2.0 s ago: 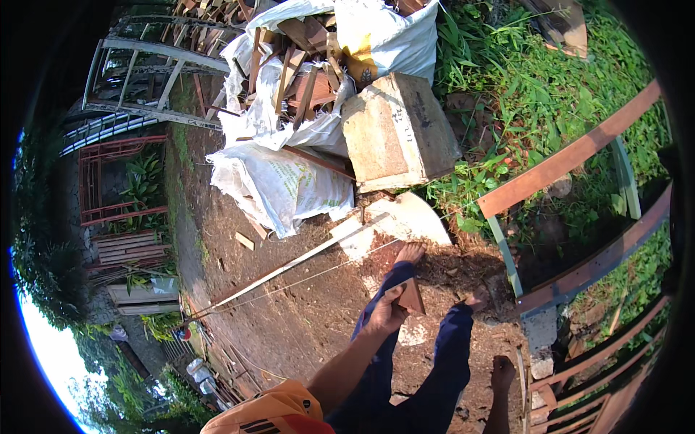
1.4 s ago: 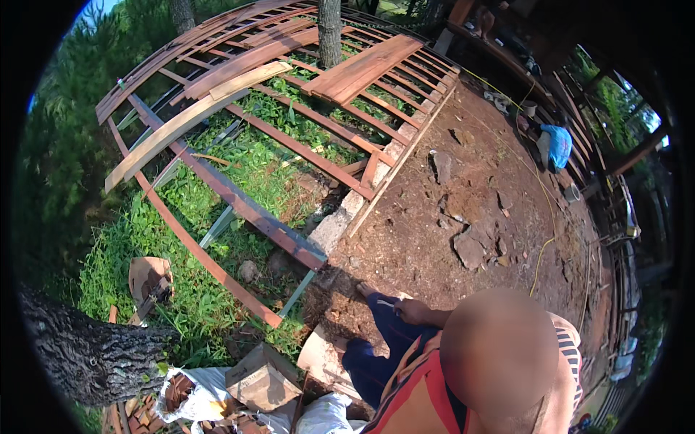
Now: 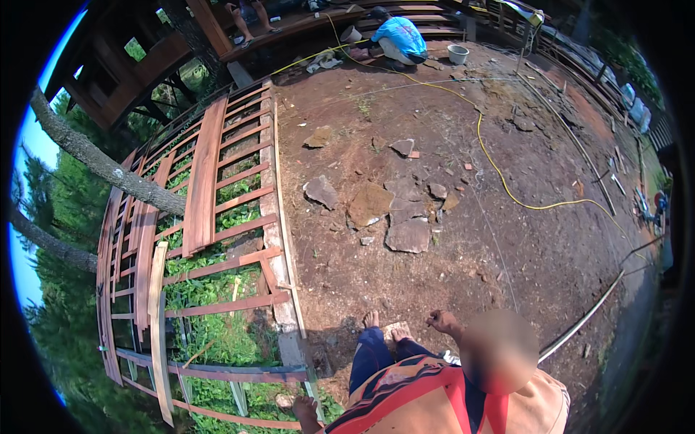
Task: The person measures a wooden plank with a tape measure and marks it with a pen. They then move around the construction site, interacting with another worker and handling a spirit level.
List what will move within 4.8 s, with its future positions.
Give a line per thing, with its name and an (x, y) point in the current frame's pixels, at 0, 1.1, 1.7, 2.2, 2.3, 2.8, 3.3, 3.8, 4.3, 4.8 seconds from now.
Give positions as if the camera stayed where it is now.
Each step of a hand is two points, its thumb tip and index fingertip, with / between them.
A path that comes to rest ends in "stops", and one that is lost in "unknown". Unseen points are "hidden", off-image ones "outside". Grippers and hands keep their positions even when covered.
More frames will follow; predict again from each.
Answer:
blue pen: hidden (457, 391) (483, 402) (502, 408) (516, 403) (571, 397) (599, 376) (617, 360) (610, 355) (603, 346)
left hand: (298, 394)/(301, 392) (344, 308)/(342, 312) (465, 330)/(459, 323) (457, 334)/(453, 336) (473, 324)/(469, 326) (533, 298)/(530, 299) (523, 330)/(518, 333) (571, 392)/(560, 396) (554, 422)/(549, 422) (542, 427)/(544, 426)
right hand: (425, 321)/(432, 316) (457, 387)/(461, 387) (457, 430)/(451, 431) (506, 403)/(501, 406) (521, 397)/(516, 400) (578, 395)/(576, 394) (612, 365)/(608, 367) (617, 357)/(615, 359) (609, 357)/(607, 353) (604, 349)/(601, 345)

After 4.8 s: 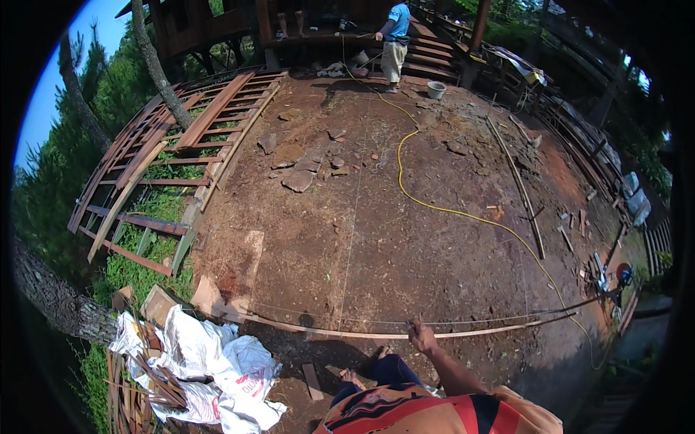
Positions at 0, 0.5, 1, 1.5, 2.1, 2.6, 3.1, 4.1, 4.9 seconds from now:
blue pen: (412, 324) (454, 328) (450, 287) (452, 199) (460, 135) (460, 96) (466, 112) (475, 61) (475, 68)
left hand: (313, 399)/(317, 402) (329, 337)/(327, 336) (349, 268)/(346, 270) (367, 146)/(371, 152) (370, 139)/(372, 142) (397, 114)/(396, 116) (404, 63)/(401, 65) (447, 48)/(445, 50) (465, 76)/(465, 80)
right hand: (412, 329)/(411, 323) (453, 328)/(450, 328) (451, 280)/(447, 283) (451, 198)/(449, 202) (459, 135)/(457, 138) (459, 96)/(457, 100) (464, 110)/(464, 114) (472, 60)/(470, 61) (475, 67)/(475, 68)

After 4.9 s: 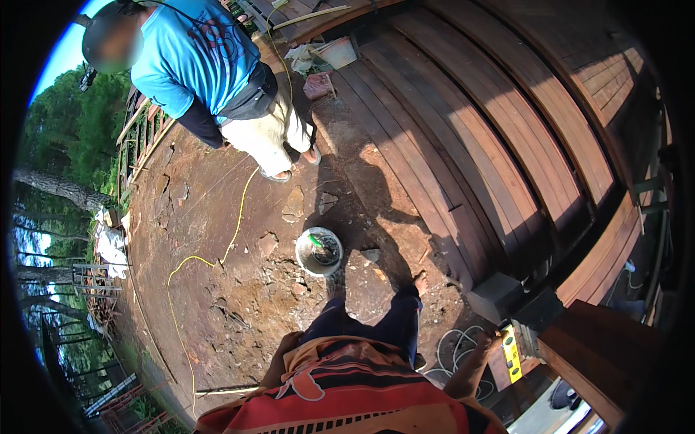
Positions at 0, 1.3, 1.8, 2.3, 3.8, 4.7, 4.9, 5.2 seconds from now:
yellow spirit level: (510, 354) (191, 179) (218, 143) (191, 172) (212, 112) (204, 106) (204, 112) (196, 130)
blue pen: (500, 334) (217, 181) (235, 136) (201, 171) (208, 126) (206, 120) (207, 127) (199, 145)
left hand: (301, 332)/(300, 330) (229, 315)/(233, 310) (174, 262)/(182, 263) (141, 229)/(146, 233) (204, 72)/(206, 75) (233, 66)/(237, 70) (235, 65)/(236, 69) (231, 81)/(232, 83)
right hand: (505, 332)/(499, 335) (220, 172)/(214, 179) (233, 136)/(231, 141) (199, 167)/(203, 173) (211, 122)/(213, 122) (208, 113)/(210, 120) (209, 121)/(210, 127) (200, 139)/(202, 143)

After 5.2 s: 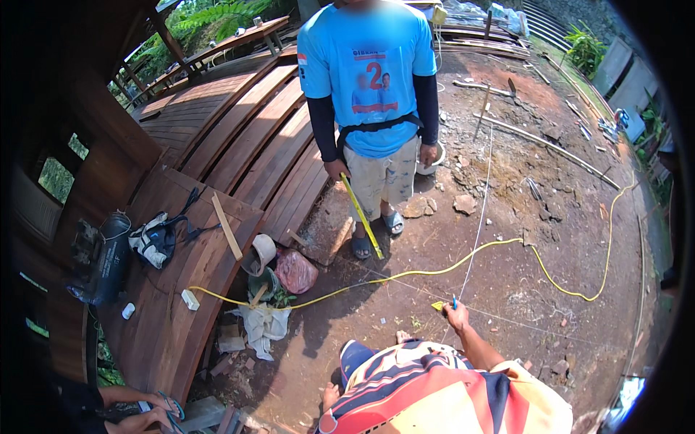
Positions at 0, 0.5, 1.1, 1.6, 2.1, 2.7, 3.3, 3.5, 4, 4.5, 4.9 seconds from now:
yellow spirit level: (440, 307) (465, 303) (537, 290) (553, 277) (596, 301) (653, 329) (648, 329) (644, 332) (633, 342) stops
blue pen: (454, 303) (490, 305) (525, 292) (593, 362) (578, 403) (609, 386) hidden (648, 353) (650, 320) (650, 313) (650, 309)
left hand: (334, 376)/(336, 379) (327, 339)/(322, 344) (530, 290)/(520, 302) (558, 278)/(551, 283) (599, 299)/(592, 300) (655, 322)/(650, 329) (649, 326)/(647, 329) (645, 328)/(644, 330) (634, 339)/(634, 340) stops
right hand: (445, 305)/(448, 307) (481, 303)/(479, 305) (524, 294)/(528, 291) (596, 357)/(592, 361) (583, 397)/(575, 398) (613, 382)/(607, 383) unknown

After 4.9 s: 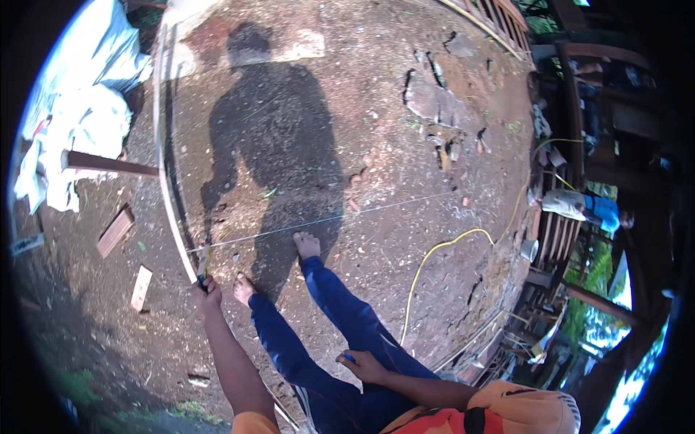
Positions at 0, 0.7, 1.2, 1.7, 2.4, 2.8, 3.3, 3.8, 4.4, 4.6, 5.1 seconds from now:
yellow spirit level: (203, 267) (200, 278) (205, 268) (207, 268) (211, 276) (215, 284) (211, 281) (213, 281) (231, 328) (232, 303) (220, 281)
blue pen: (349, 358) (195, 254) (343, 349) (331, 342) (313, 315) (335, 344) (327, 348) (326, 348) (327, 345) (330, 345) (327, 340)
left hand: (197, 276)/(200, 272) (195, 278)/(198, 278) (194, 276)/(197, 277) (198, 282)/(205, 282) (208, 290)/(211, 285) (210, 295)/(214, 290) (206, 294)/(211, 290) (207, 292)/(212, 289) (226, 360)/(235, 352) (228, 325)/(237, 322) (218, 297)/(224, 295)
right hand: (339, 358)/(340, 358) (223, 273)/(222, 268) (342, 354)/(346, 346) (331, 344)/(326, 331) (301, 316)/(290, 297) (335, 349)/(329, 339) (327, 351)/(322, 341) (326, 351)/(321, 342) (328, 349)/(323, 341) (329, 349)/(325, 340) (320, 342)/(319, 336)

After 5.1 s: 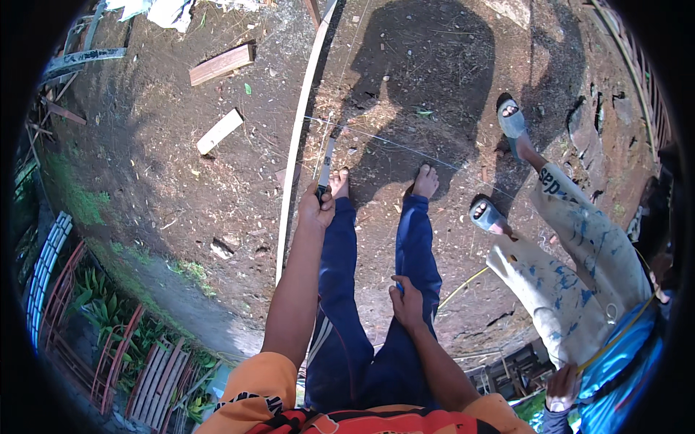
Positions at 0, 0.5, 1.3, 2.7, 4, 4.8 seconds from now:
yellow spirit level: (326, 166) (323, 166) (324, 165) (321, 160) (304, 182) (319, 161)
blue pen: (399, 286) (333, 163) (367, 166) stops
left hand: (313, 181)/(322, 182) (310, 180)/(319, 178) (307, 180)/(319, 181) (311, 166)/(317, 171) (297, 170)/(306, 174) (316, 172)/(315, 173)
right hand: (393, 286)/(395, 278) (343, 163)/(345, 159) (371, 202)/(388, 183) (366, 319)/(369, 312) (313, 169)/(313, 171) (386, 302)/(388, 296)

